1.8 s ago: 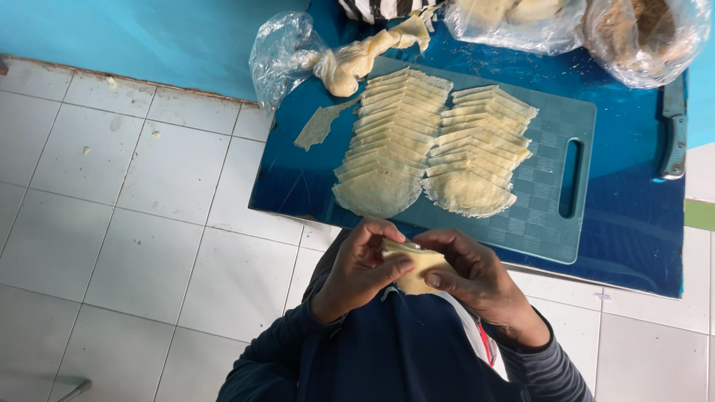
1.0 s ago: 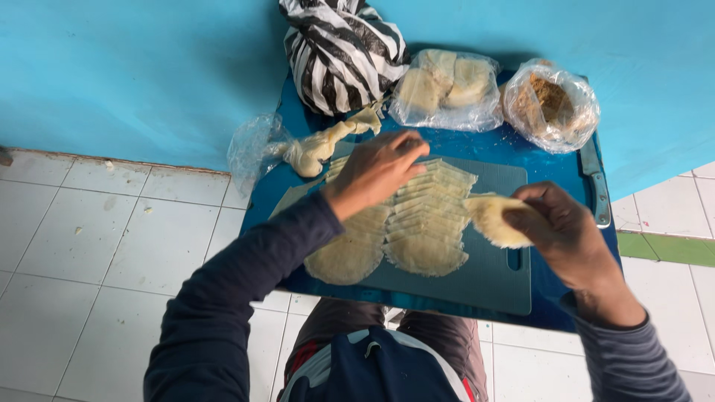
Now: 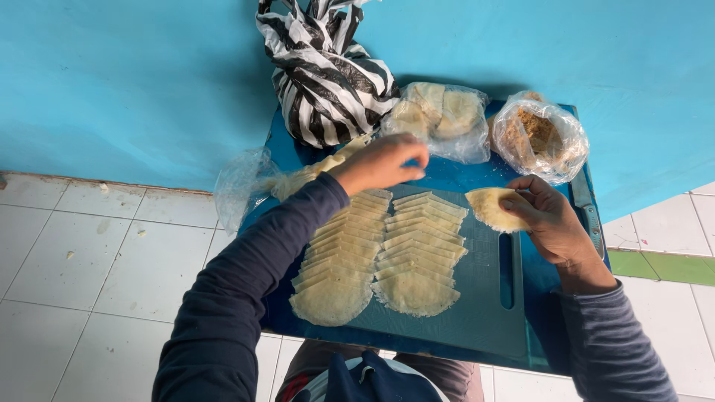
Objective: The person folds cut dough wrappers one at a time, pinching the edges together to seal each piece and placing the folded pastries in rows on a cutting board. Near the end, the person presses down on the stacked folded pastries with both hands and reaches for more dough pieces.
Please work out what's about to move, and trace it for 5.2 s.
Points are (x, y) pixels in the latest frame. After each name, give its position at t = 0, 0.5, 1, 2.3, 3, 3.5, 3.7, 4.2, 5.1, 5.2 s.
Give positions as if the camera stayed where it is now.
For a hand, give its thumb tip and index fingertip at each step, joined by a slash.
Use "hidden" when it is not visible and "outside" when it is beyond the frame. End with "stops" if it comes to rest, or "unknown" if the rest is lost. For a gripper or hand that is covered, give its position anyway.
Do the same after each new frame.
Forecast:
fan-shaped stack of dough wrappers: (497, 209) (483, 215) (432, 155) hidden (437, 167) (448, 146) (441, 156) stops
clear plastic bag of wrappers: (438, 122) (448, 120) (446, 116) (441, 133) (439, 140) (444, 124) (441, 129) stops
dough lump in twisted clear plastic: (284, 186) (284, 186) (284, 186) (284, 186) (284, 186) (284, 186) (284, 186) (289, 180) (297, 171) (289, 160)
left hand: (430, 167)/(432, 156) (445, 118)/(440, 114) (440, 119)/(442, 115) (440, 190)/(432, 184) (429, 186)/(398, 148) (426, 145)/(420, 141) (407, 164)/(411, 163) (360, 175)/(371, 159) (327, 146)/(315, 137) (301, 132)/(302, 124)
right hand: (507, 199)/(505, 187) (492, 208)/(490, 198) (437, 145)/(455, 109) (429, 168)/(426, 133) (450, 183)/(477, 170) (481, 149)/(474, 138) (466, 177)/(468, 168) (518, 198)/(508, 173) (414, 216)/(398, 199) (406, 221)/(394, 199)

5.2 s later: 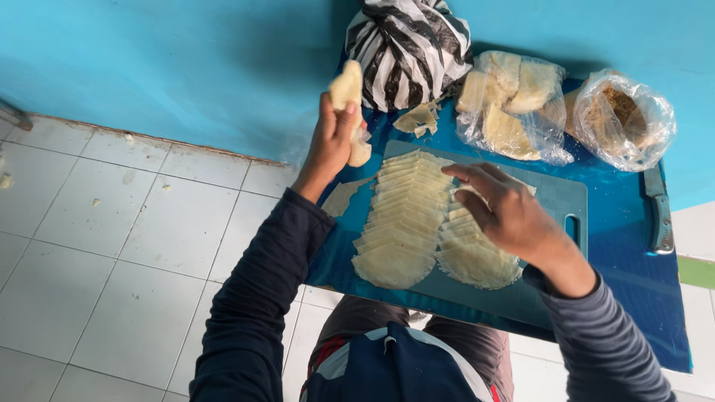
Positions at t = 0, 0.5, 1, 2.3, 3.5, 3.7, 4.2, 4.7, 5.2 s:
dough lump in twisted clear plastic: (351, 121) (363, 192) (361, 220) (396, 285) (400, 274) (402, 270) (386, 236) (361, 171) (352, 193)
small pinch of dough: hidden hidden hidden hidden hidden hidden (430, 281) (499, 239) (485, 258)
left hand: (357, 94)/(356, 85) (327, 158)/(363, 142) (388, 225)/(381, 187) (405, 297)/(400, 268) (404, 269)/(385, 269) (405, 269)/(385, 269) (389, 236)/(376, 231) (368, 174)/(352, 153) (456, 295)/(466, 208)
right hand: (457, 196)/(446, 172) (381, 235)/(407, 175) (403, 261)/(404, 236) (410, 282)/(409, 250) (422, 299)/(424, 256) (424, 297)/(423, 255) (432, 295)/(424, 272) (517, 252)/(498, 235) (498, 306)/(466, 265)

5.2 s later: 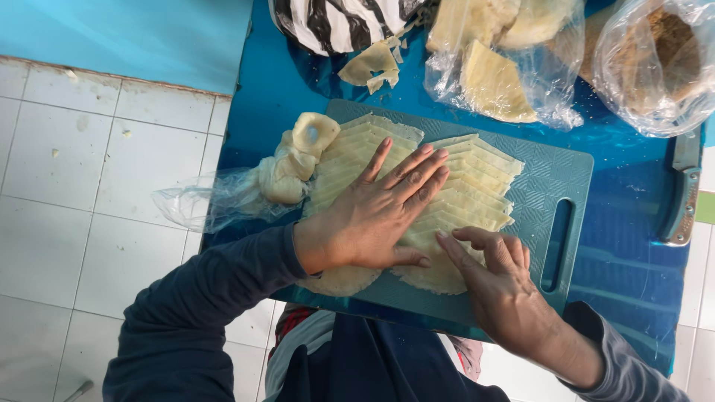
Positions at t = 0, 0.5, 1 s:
small pinch of dough: (463, 228) (445, 250) (452, 245)
left hand: (428, 266)/(444, 168) (431, 281)/(445, 177) (438, 281)/(452, 177)
right hand: (474, 276)/(440, 236) (497, 262)/(462, 233) (480, 274)/(443, 252)

